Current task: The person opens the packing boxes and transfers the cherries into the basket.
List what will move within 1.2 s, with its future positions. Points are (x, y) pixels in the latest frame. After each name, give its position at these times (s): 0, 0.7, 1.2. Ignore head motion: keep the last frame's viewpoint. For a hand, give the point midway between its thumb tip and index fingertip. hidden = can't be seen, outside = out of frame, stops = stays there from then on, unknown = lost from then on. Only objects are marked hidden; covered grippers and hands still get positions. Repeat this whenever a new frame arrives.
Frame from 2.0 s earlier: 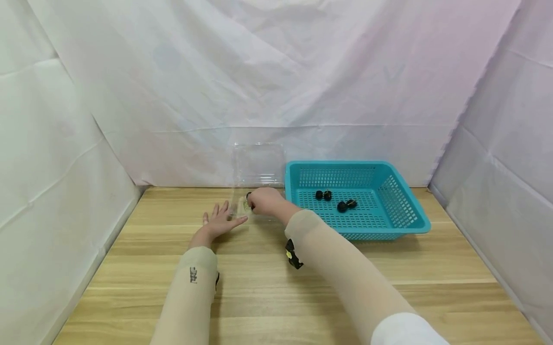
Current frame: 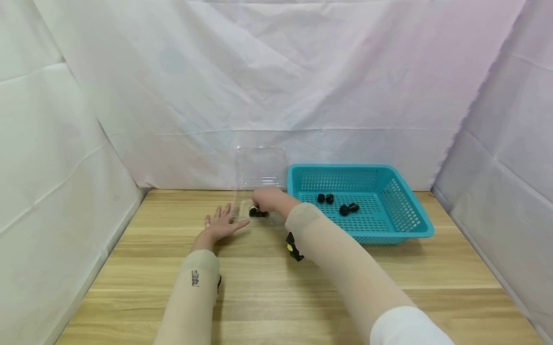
right hand: (261, 210) (263, 203) (263, 199)

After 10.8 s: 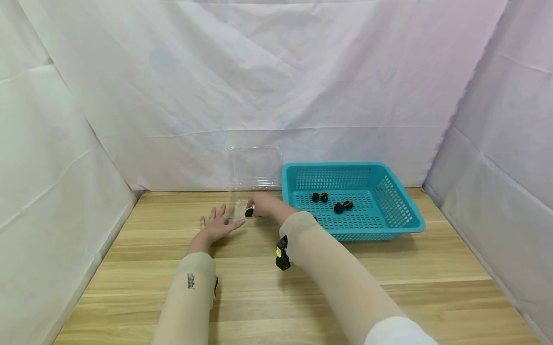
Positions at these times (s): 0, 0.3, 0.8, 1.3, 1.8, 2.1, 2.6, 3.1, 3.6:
right hand: (250, 212) (251, 213) (254, 215) (258, 216) (256, 216) (254, 214) (257, 208) (253, 202) (256, 192)

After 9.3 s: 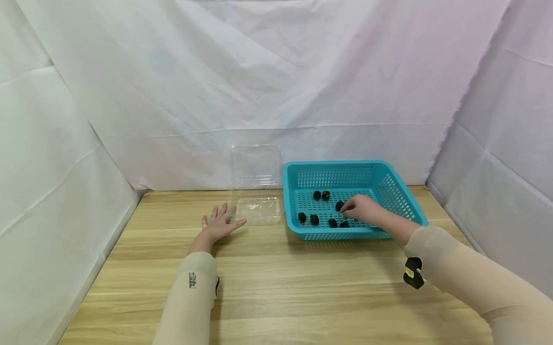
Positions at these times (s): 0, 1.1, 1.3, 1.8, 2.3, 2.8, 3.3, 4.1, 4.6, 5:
right hand: (342, 214) (328, 210) (315, 212) (279, 223) (252, 239) (250, 231) stops

